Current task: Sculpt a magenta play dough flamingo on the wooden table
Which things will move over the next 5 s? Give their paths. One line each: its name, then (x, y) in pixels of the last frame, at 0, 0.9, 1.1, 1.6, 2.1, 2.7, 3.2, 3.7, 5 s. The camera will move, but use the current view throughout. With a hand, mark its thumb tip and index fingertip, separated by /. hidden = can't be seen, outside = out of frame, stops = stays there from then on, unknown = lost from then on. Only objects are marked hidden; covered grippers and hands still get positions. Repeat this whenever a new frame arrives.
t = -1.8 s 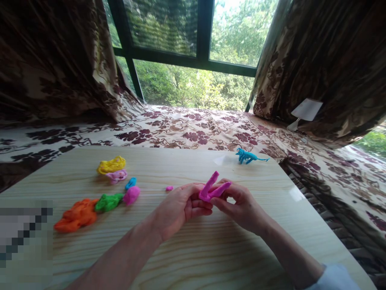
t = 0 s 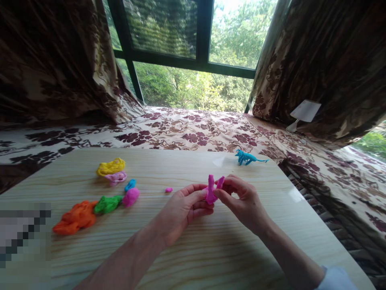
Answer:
magenta play dough sculpture: (212, 192) (213, 192) (214, 192) (205, 180) (211, 194) (211, 197) stops
left hand: (208, 192)/(211, 188) (210, 194)/(208, 188) (210, 194)/(209, 189) (207, 189)/(204, 181) (209, 191)/(208, 181) (210, 195)/(213, 190) (209, 193)/(210, 188) (207, 190)/(208, 186) (210, 197)/(214, 191)
right hand: (218, 192)/(217, 190) (220, 189)/(216, 183) (220, 189)/(215, 190) (215, 200)/(211, 180) (218, 194)/(208, 195) (216, 195)/(206, 199) (216, 197)/(209, 204) (215, 197)/(207, 203) (219, 191)/(216, 188)

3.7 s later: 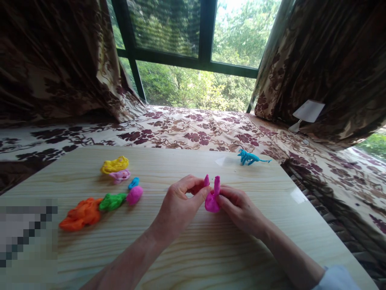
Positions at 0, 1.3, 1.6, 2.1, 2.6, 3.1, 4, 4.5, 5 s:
left hand: (211, 190)/(212, 185) (214, 196)/(217, 191) (218, 205)/(222, 202) (218, 206)/(222, 207) (219, 207)/(222, 202) (216, 206)/(222, 204) (211, 203)/(220, 197) (212, 204)/(215, 203) (210, 206)/(214, 204)
right hand: (219, 196)/(210, 203) (222, 191)/(220, 187) (224, 191)/(220, 188) (224, 188)/(217, 190) (226, 186)/(218, 188) (220, 196)/(216, 195) (218, 203)/(216, 200) (219, 209)/(221, 203) (216, 210)/(221, 207)

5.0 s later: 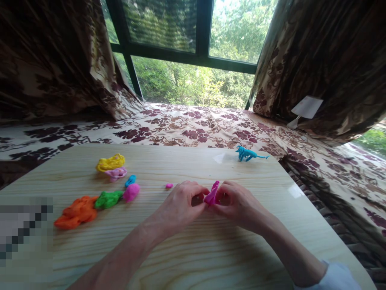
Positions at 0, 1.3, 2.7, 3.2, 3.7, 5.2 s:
left hand: (207, 202)/(211, 200) (207, 200)/(209, 195) (205, 197)/(212, 196) (205, 197)/(211, 196) (205, 196)/(211, 196) (208, 194)/(210, 196)
right hand: (213, 206)/(218, 203) (214, 206)/(218, 205) (214, 203)/(212, 204) (215, 201)/(214, 203) (216, 200)/(213, 201) (220, 191)/(217, 192)

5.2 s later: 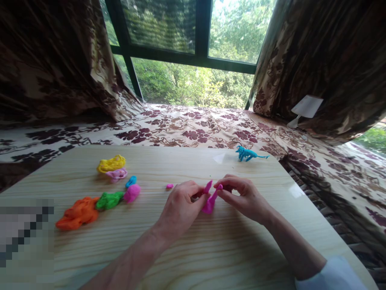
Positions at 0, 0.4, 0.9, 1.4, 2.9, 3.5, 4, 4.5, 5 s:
magenta play dough sculpture: (210, 201) (211, 202) (209, 202) (209, 201) (213, 199) (211, 192) (215, 194) (213, 191) (211, 189)
left hand: (209, 194)/(211, 196) (210, 193)/(209, 188) (209, 189)/(210, 185) (208, 187)/(210, 185) (208, 202)/(209, 201) (209, 190)/(211, 189) (213, 195)/(220, 189) (210, 191)/(218, 186) (208, 190)/(215, 187)
right hand: (221, 191)/(217, 193) (221, 193)/(217, 193) (221, 192)/(217, 193) (222, 190)/(216, 187) (221, 202)/(221, 203) (220, 193)/(216, 188) (220, 190)/(215, 186) (221, 188)/(216, 188) (223, 186)/(218, 187)

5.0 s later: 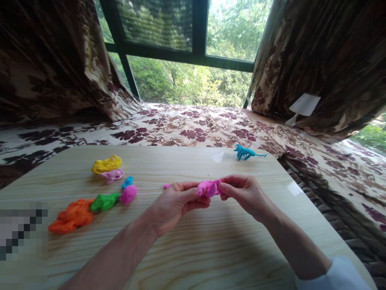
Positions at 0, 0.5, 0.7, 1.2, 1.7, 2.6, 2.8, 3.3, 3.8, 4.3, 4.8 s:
magenta play dough sculpture: (209, 188) (213, 193) (213, 195) (210, 190) (211, 191) (210, 193) (209, 193) (207, 191) (208, 192) (211, 191) (206, 198)
left hand: (205, 190)/(213, 186) (209, 193)/(215, 189) (211, 196)/(217, 192) (206, 189)/(211, 182) (206, 188)/(208, 183) (206, 197)/(207, 198) (204, 197)/(205, 198) (206, 197)/(206, 197) (206, 196)/(206, 197) (206, 195)/(205, 197) (202, 196)/(205, 195)
right hand: (221, 185)/(216, 186) (219, 186)/(212, 189) (218, 187)/(214, 195) (219, 191)/(215, 201) (217, 194)/(216, 205) (217, 197)/(213, 198) (217, 197)/(215, 199) (220, 204)/(210, 199) (230, 205)/(212, 200) (232, 199)/(217, 191) (213, 193)/(206, 188)

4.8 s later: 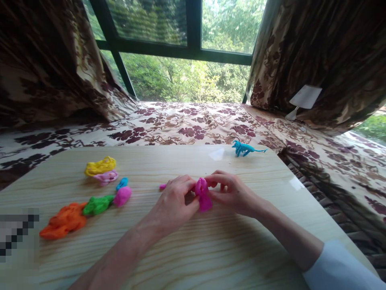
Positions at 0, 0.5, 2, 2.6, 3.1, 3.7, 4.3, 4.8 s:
small magenta dough piece: (163, 187) (163, 187) (163, 187) (163, 187) (163, 187) (163, 187) (176, 181) (186, 200)
left hand: (199, 196)/(202, 194) (200, 193)/(206, 192) (201, 185)/(206, 177) (198, 193)/(205, 183) (201, 195)/(207, 191) (162, 170)/(168, 170) (171, 181)/(175, 186) (185, 198)/(187, 203)
right hand: (210, 192)/(203, 187) (212, 191)/(209, 190) (215, 181)/(211, 179) (223, 199)/(216, 202) (225, 203)/(213, 207) (231, 187)/(220, 184) (232, 178)/(224, 173) (228, 182)/(219, 176)

